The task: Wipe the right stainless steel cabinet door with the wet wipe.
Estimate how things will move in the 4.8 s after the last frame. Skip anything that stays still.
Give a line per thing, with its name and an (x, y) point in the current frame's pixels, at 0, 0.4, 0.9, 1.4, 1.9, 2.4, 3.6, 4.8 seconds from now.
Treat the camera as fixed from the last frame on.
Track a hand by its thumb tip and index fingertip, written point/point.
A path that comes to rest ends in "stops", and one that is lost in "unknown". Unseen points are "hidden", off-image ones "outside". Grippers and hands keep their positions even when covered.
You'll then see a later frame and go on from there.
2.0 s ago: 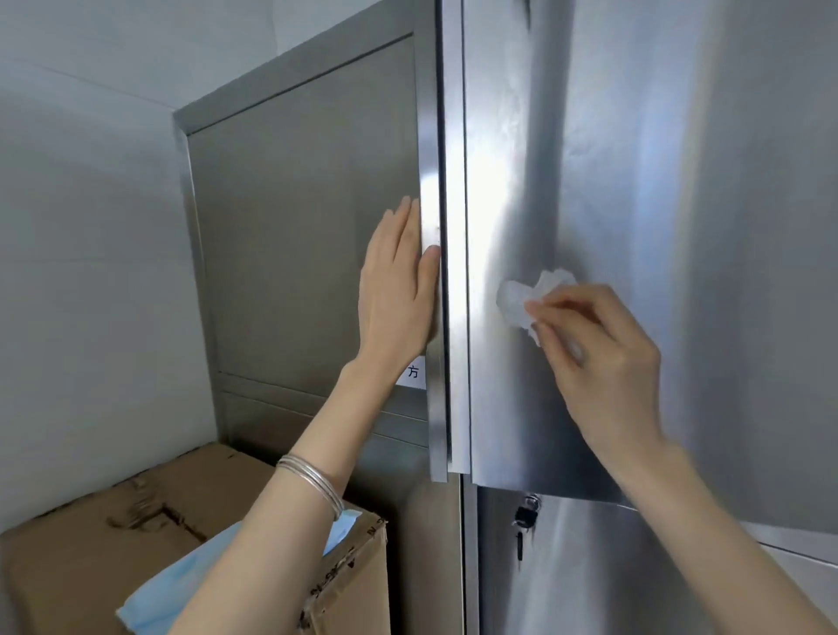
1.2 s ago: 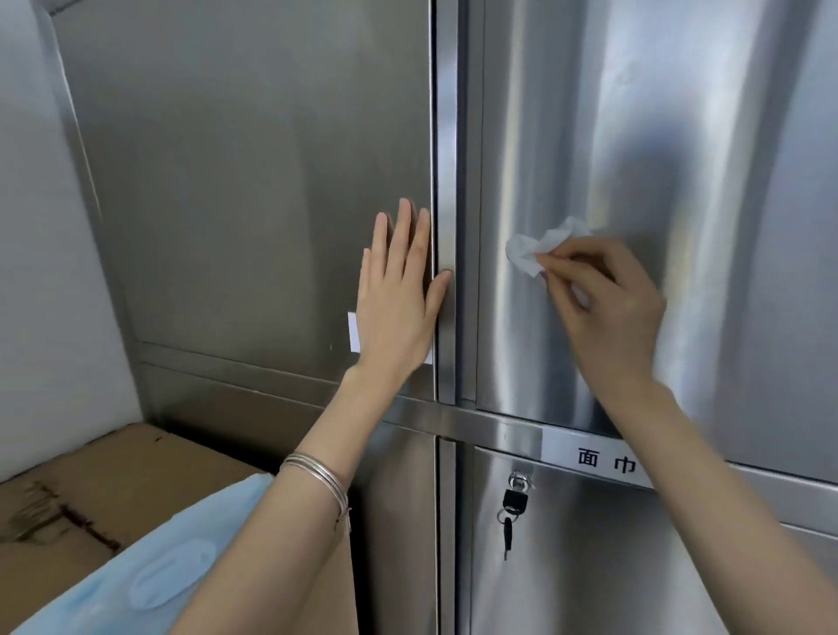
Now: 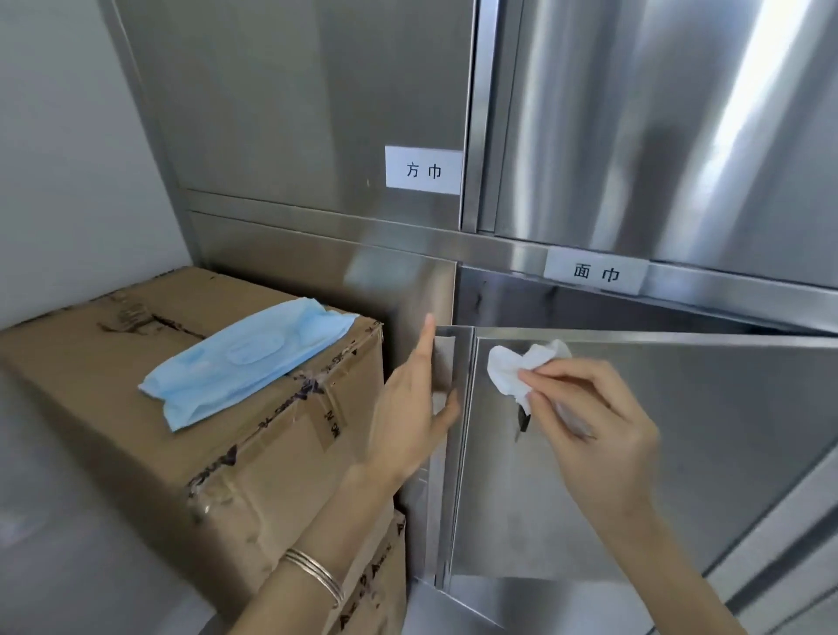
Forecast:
white wet wipe: (524, 371) (486, 473) (469, 412) (470, 479) (489, 560) (517, 572) outside outside
steel cabinet door with key: (628, 465) (682, 548) (648, 553) outside outside outside outside outside
left hand: (458, 392)/(432, 318) (488, 541)/(455, 549) (464, 526)/(449, 551) (468, 533)/(449, 561) (491, 596)/(468, 627) (505, 618)/outside (482, 544)/(449, 542) (486, 581)/(455, 565)
right hand: (538, 382)/(529, 365) (515, 480)/(499, 471) (508, 426)/(486, 420) (490, 489)/(483, 485) (508, 567)/(502, 546) (547, 582)/(530, 552) outside outside

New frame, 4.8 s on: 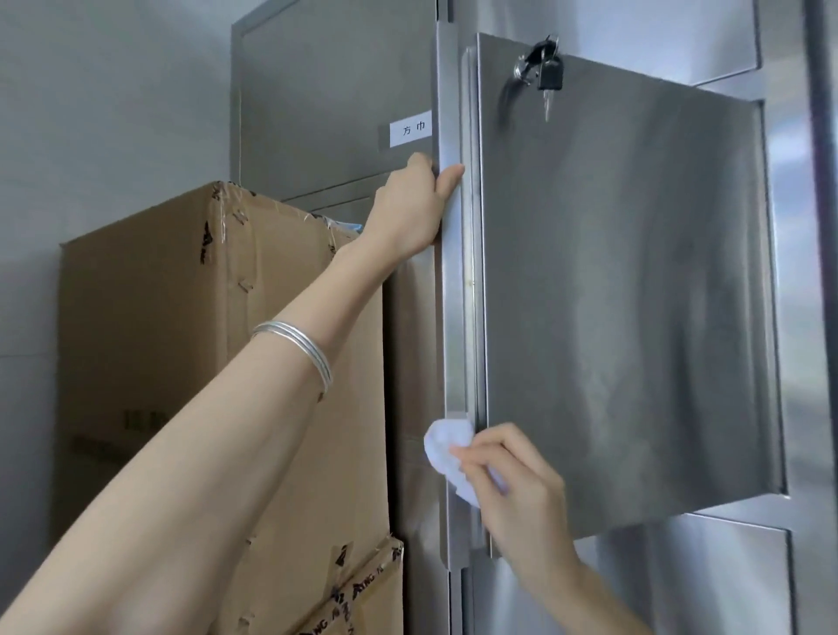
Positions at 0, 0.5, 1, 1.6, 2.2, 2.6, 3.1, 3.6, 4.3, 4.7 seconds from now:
white wet wipe: (454, 454) (440, 534) (481, 348) (507, 374) (501, 547) (466, 622) outside (439, 609) outside outside
steel cabinet door with key: (622, 295) (594, 294) (540, 328) (529, 367) (551, 556) stops
steel cabinet door with key: (668, 583) (668, 583) (668, 583) (668, 583) (563, 626) outside outside outside outside outside
left hand: (457, 159)/(434, 185) (438, 191)/(426, 211) (427, 339)/(427, 303) (449, 416)/(445, 379) (462, 538)/(427, 490) (446, 624)/(431, 596) outside outside outside outside
right hand: (471, 452)/(455, 458) (452, 532)/(456, 550) (493, 356)/(497, 361) (517, 372)/(519, 373) (509, 559)/(506, 557) (480, 625)/(473, 629) outside (459, 618)/(455, 618) outside outside

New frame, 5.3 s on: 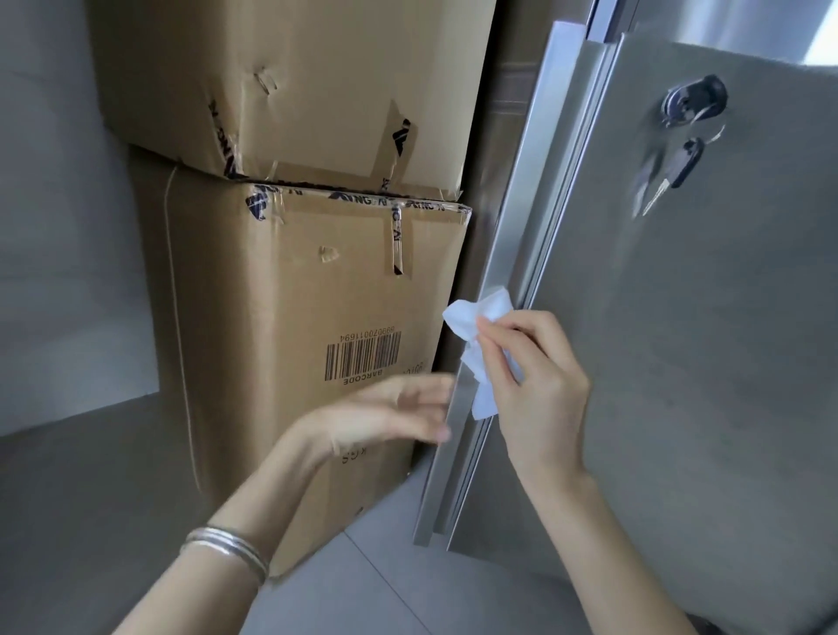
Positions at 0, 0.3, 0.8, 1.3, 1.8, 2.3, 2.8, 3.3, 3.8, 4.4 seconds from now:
white wet wipe: (478, 335) (460, 401) (469, 377) (449, 444) (412, 562) (611, 436) (662, 414) (672, 397) outside hidden
steel cabinet door with key: (668, 347) (660, 341) (650, 342) (648, 346) (647, 341) (710, 333) (720, 316) (731, 329) (815, 245) (815, 245)
left hand: (453, 437)/(469, 410) (503, 271)/(467, 284) (488, 287)/(464, 312) (492, 285)/(459, 308) (490, 284)/(464, 316) (504, 367)/(527, 313) (555, 395)/(587, 346) (560, 390)/(597, 337) (719, 121)/(730, 89) unknown
right hand: (501, 337)/(490, 329) (474, 402)/(471, 398) (486, 383)/(484, 375) (458, 445)/(452, 445) (429, 592)/(417, 582) (618, 442)/(609, 434) (670, 412)/(661, 408) (678, 400)/(669, 393) outside unknown

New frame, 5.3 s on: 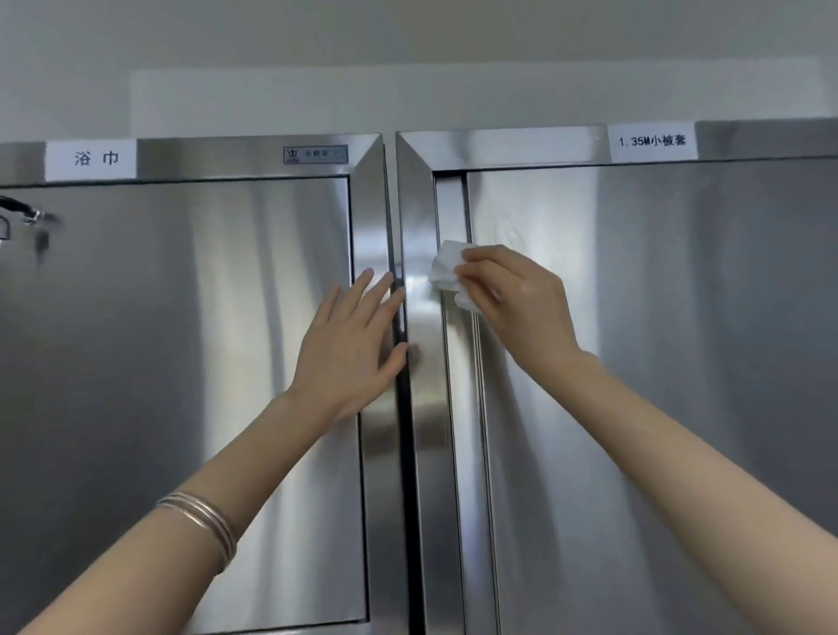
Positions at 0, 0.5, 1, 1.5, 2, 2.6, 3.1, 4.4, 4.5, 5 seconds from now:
white wet wipe: (453, 271) (426, 255) (449, 223) (452, 217) (456, 275) (456, 261) (462, 371) (469, 472) (472, 505) (474, 554)
left hand: (404, 340)/(395, 289) (408, 309)/(387, 250) (428, 291)/(407, 226) (427, 291)/(407, 230) (426, 291)/(407, 231) (423, 297)/(421, 244) (444, 277)/(433, 266) (440, 395)/(440, 370) (436, 411)/(441, 385) (442, 495)/(452, 456)
right hand: (471, 276)/(467, 273) (437, 263)/(438, 263) (449, 211)/(452, 210) (451, 215)/(455, 212) (450, 263)/(452, 262) (451, 246)/(454, 247) (468, 351)/(462, 351) (473, 452)/(469, 450) (475, 492)/(471, 487) (473, 553)/(473, 535)

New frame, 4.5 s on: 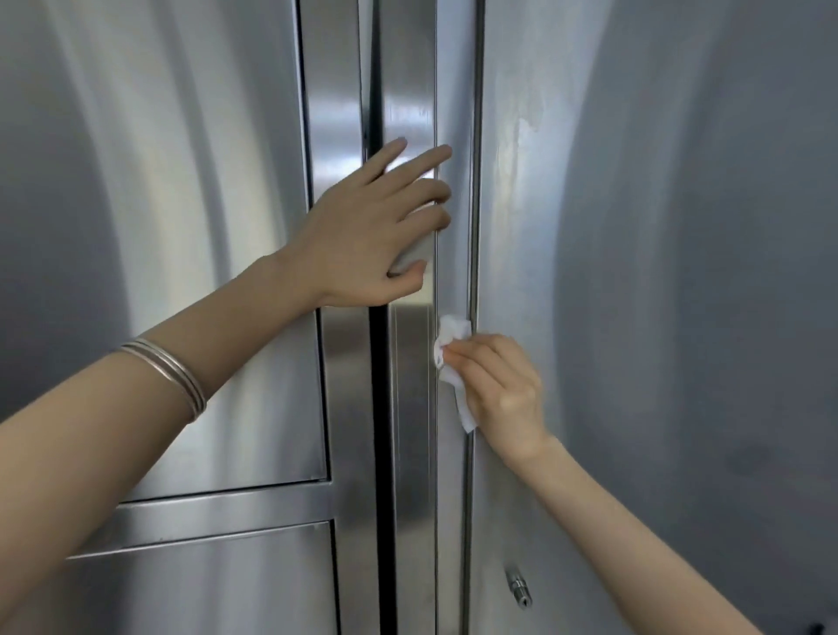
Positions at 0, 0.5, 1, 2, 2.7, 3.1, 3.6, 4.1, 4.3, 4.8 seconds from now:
white wet wipe: (453, 365) (451, 416) (453, 476) (450, 553) (452, 568) (450, 590) (446, 616) outside (574, 606) outside
left hand: (418, 252)/(424, 223) (419, 354)/(432, 312) (416, 354)/(429, 317) (416, 426)/(430, 389) (420, 480)/(428, 437) (419, 482)/(427, 439) (418, 479)/(426, 445) (416, 476)/(427, 447) (462, 481)/(468, 459) (743, 411)/(768, 378)
right hand: (458, 352)/(453, 347) (450, 415)/(451, 397) (455, 462)/(452, 456) (453, 529)/(452, 536) (450, 597)/(452, 549) (448, 592)/(451, 592) (448, 611)/(451, 623) outside (571, 634)/(575, 630) outside

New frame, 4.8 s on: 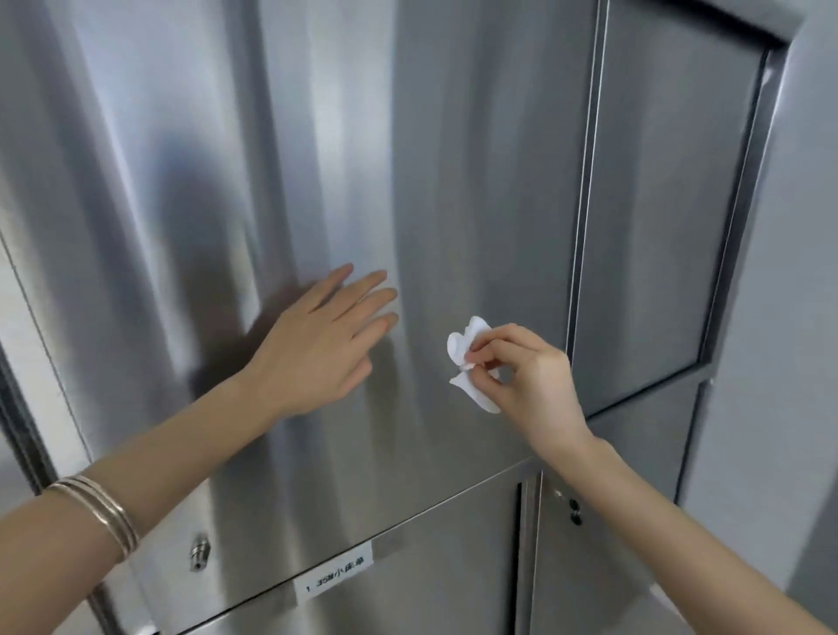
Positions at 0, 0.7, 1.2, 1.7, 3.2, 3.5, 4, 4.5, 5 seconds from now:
white wet wipe: (470, 359) (626, 194) (606, 127) (597, 48) (594, 30) (593, 4) (588, 44) (583, 75) (570, 158)
left hand: (353, 344)/(375, 311) (529, 199)/(535, 169) (568, 129)/(562, 91) (562, 84)/(566, 29) (563, 85)/(568, 30) (563, 85)/(568, 30) (563, 85)/(569, 29) (564, 85)/(567, 31) (560, 192)/(566, 142)
right hand: (478, 365)/(474, 367) (633, 201)/(630, 203) (611, 138)/(610, 135) (600, 64)/(589, 49) (590, 51)/(599, 2) (591, 20)/outside (584, 60)/(588, 18) (581, 99)/(578, 68) (574, 171)/(573, 148)

